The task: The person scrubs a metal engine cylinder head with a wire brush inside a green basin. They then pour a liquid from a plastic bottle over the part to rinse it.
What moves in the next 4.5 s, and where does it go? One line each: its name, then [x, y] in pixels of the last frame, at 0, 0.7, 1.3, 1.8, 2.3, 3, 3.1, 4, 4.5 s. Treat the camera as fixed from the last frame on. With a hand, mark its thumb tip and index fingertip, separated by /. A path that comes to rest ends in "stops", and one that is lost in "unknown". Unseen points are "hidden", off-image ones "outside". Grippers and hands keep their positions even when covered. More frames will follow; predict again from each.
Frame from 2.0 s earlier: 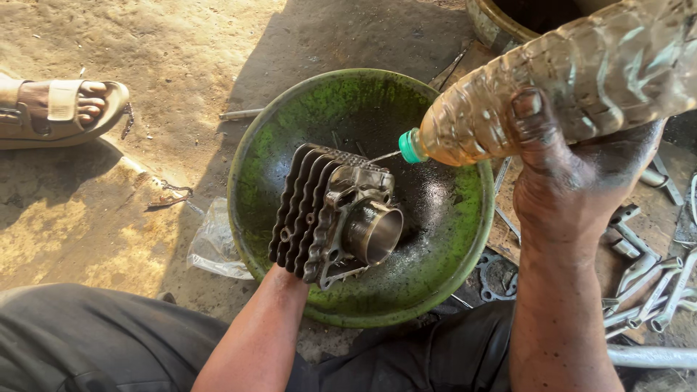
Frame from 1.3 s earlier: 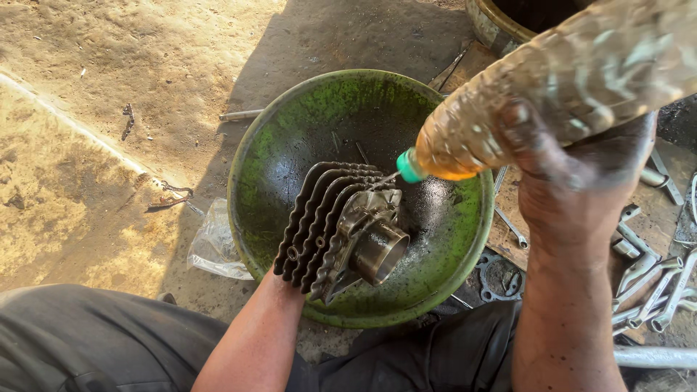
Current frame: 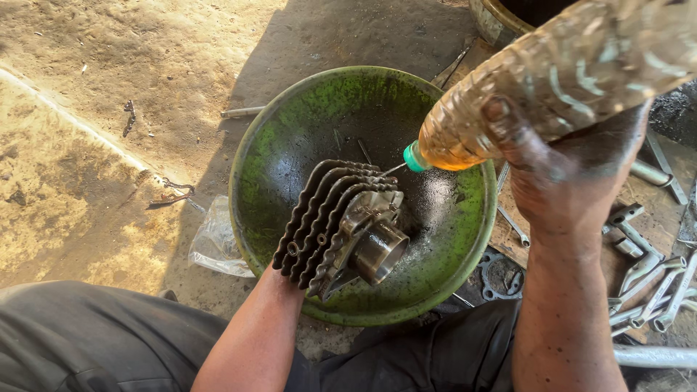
finned metal engine cylinder: [338, 229] [324, 203] [343, 199] [344, 196] [344, 195] [348, 189] [345, 190] [345, 176] [339, 172]
clear plastic bottle with green cap: [561, 76] [567, 78] [559, 83] [556, 91] [551, 93] [544, 106] [543, 99] [557, 95] [541, 97]
left hand: [360, 216]/[352, 173] [342, 187]/[324, 144] [357, 189]/[347, 149] [353, 183]/[348, 140] [344, 173]/[341, 136] [354, 177]/[346, 145] [353, 177]/[345, 146] [360, 175]/[353, 156] [326, 157]/[342, 159]
right hand: [498, 122]/[577, 61] [497, 124]/[574, 78] [500, 126]/[583, 74] [495, 133]/[580, 80] [488, 134]/[585, 87] [465, 150]/[595, 99] [463, 148]/[570, 90] [510, 133]/[614, 77] [477, 138]/[565, 74]

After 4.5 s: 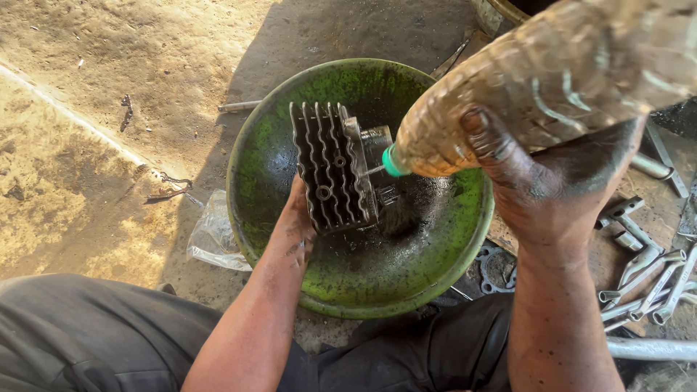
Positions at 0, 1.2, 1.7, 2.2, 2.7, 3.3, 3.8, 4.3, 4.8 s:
finned metal engine cylinder: [338, 167] [321, 151] [314, 147] [311, 154] [309, 163] [303, 155] [295, 149] [320, 145] [339, 146]
clear plastic bottle with green cap: [542, 87] [546, 83] [540, 82] [559, 76] [555, 75] [548, 79] [539, 79] [547, 88] [548, 88]
left hand: [325, 151]/[341, 153] [331, 175]/[346, 173] [334, 159]/[353, 150] [335, 154]/[364, 143] [328, 157]/[363, 149] [313, 150]/[353, 140] [304, 149]/[347, 139] [350, 154]/[356, 152] [328, 152]/[354, 153]
right hand: [477, 130]/[567, 63] [472, 132]/[571, 75] [455, 133]/[559, 67] [510, 113]/[611, 74] [507, 104]/[587, 54] [496, 104]/[566, 49] [485, 120]/[556, 65] [506, 125]/[605, 76] [486, 128]/[583, 78]

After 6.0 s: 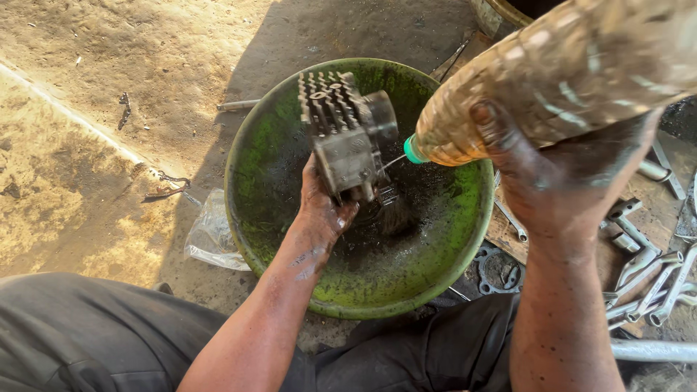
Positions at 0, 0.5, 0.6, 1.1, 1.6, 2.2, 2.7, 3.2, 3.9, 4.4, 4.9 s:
finned metal engine cylinder: [344, 134] [316, 134] [309, 133] [285, 129] [288, 134] [306, 131] [353, 133] [354, 152] [346, 144] [334, 129] [341, 134]
clear plastic bottle with green cap: [555, 76] [556, 82] [541, 84] [553, 94] [543, 100] [571, 92] [603, 100] [591, 80] [578, 79] [574, 78] [576, 86]
left hand: [320, 143]/[353, 147] [330, 148]/[366, 148] [327, 146]/[365, 145] [302, 137]/[336, 130] [314, 140]/[355, 132] [326, 141]/[367, 143] [308, 129]/[345, 126] [333, 136]/[311, 108] [340, 140]/[279, 89] [321, 132]/[289, 119] [324, 142]/[337, 141]
right hand: [498, 126]/[596, 73] [501, 125]/[596, 72] [494, 128]/[579, 71] [506, 123]/[603, 83] [479, 137]/[556, 91] [565, 105]/[659, 83] [587, 117]/[662, 89] [552, 102]/[619, 65] [527, 111]/[603, 65] [521, 124]/[604, 75] [527, 118]/[615, 80]

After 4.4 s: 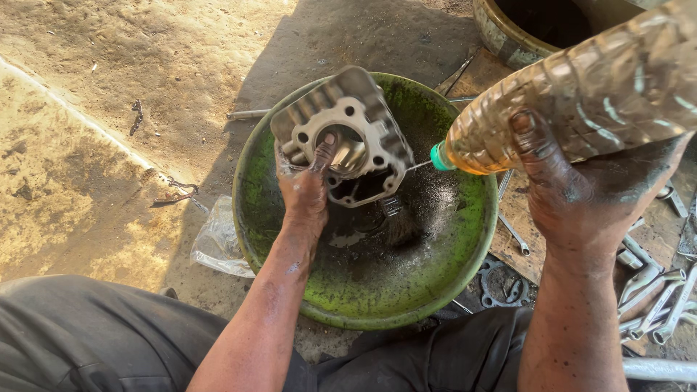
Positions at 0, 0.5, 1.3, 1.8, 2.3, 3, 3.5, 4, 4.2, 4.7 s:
finned metal engine cylinder: [343, 138] [350, 143] [360, 157] [385, 174] [380, 177] [387, 176] [401, 184] [402, 182] [402, 181] [367, 192]
clear plastic bottle with green cap: [583, 98] [584, 105] [589, 100] [572, 92] [552, 94] [571, 91] [592, 89] [597, 89] [599, 90] [652, 110]
left hand: [331, 141]/[299, 127] [333, 151]/[346, 149] [357, 161]/[318, 128] [393, 197]/[373, 139] [392, 193]/[372, 131] [393, 205]/[395, 146] [385, 207]/[412, 166] [385, 204]/[405, 159] [390, 202]/[388, 146] [342, 180]/[344, 162]
right hand: [530, 140]/[612, 96] [535, 135]/[623, 102] [565, 115]/[609, 94] [528, 111]/[561, 95] [506, 134]/[586, 89] [518, 121]/[609, 88] [543, 119]/[629, 88] [537, 119]/[649, 88] [551, 121]/[663, 85] [611, 132]/[651, 96]

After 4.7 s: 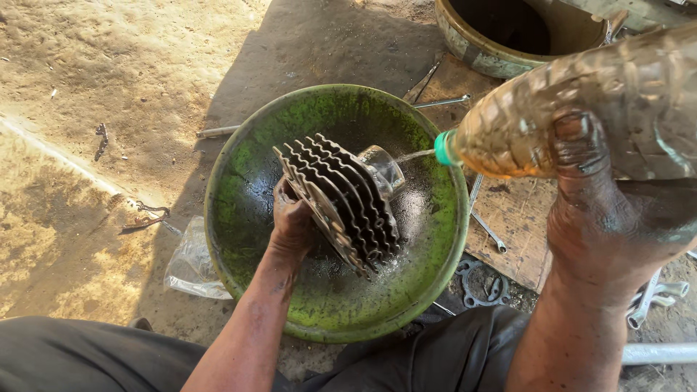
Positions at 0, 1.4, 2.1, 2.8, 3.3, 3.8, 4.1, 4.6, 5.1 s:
finned metal engine cylinder: [343, 201] [308, 163] [319, 186] [305, 205] [311, 177] [322, 160] [348, 168] [344, 163] [358, 164]
clear plastic bottle with green cap: [594, 111] [562, 105] [571, 103] [563, 100] [573, 99] [551, 103] [541, 111] [510, 93] [512, 100]
left hand: [316, 192]/[318, 173] [309, 178]/[328, 172] [294, 155]/[319, 137] [275, 167]/[305, 151] [294, 165]/[326, 160] [301, 172]/[327, 166] [318, 172]/[341, 169] [314, 170]/[336, 169] [328, 174]/[314, 166]
right hand: [558, 135]/[593, 97] [515, 129]/[604, 94] [553, 117]/[608, 82] [530, 130]/[606, 80] [561, 117]/[608, 91] [534, 126]/[620, 91] [495, 137]/[590, 107] [468, 130]/[557, 94] [462, 139]/[546, 90]

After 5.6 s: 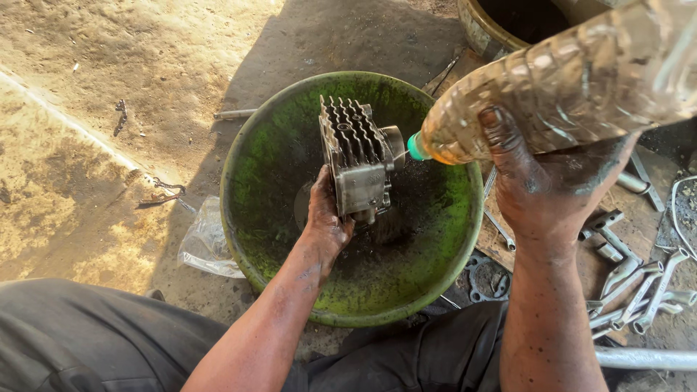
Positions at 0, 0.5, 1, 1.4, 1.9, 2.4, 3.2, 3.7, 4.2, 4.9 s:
finned metal engine cylinder: [358, 158] [346, 154] [344, 157] [340, 154] [333, 150] [338, 150] [317, 147] [320, 144] [379, 202] [374, 199]
clear plastic bottle with green cap: [555, 89] [562, 91] [543, 97] [534, 93] [519, 108] [512, 108] [572, 106] [584, 99] [600, 104] [590, 104]
left hand: [324, 163]/[353, 165] [335, 168]/[366, 161] [330, 173]/[368, 171] [321, 169]/[359, 167] [314, 160]/[359, 156] [323, 159]/[365, 159] [331, 156]/[387, 162] [331, 162]/[392, 160] [356, 193]/[382, 196] [358, 192]/[372, 183]
right hand: [498, 128]/[587, 89] [513, 114]/[594, 89] [490, 140]/[558, 93] [472, 139]/[540, 96] [462, 144]/[520, 107] [445, 155]/[523, 110] [532, 129]/[614, 102] [547, 125]/[640, 95] [579, 112]/[619, 90] [562, 126]/[616, 88]

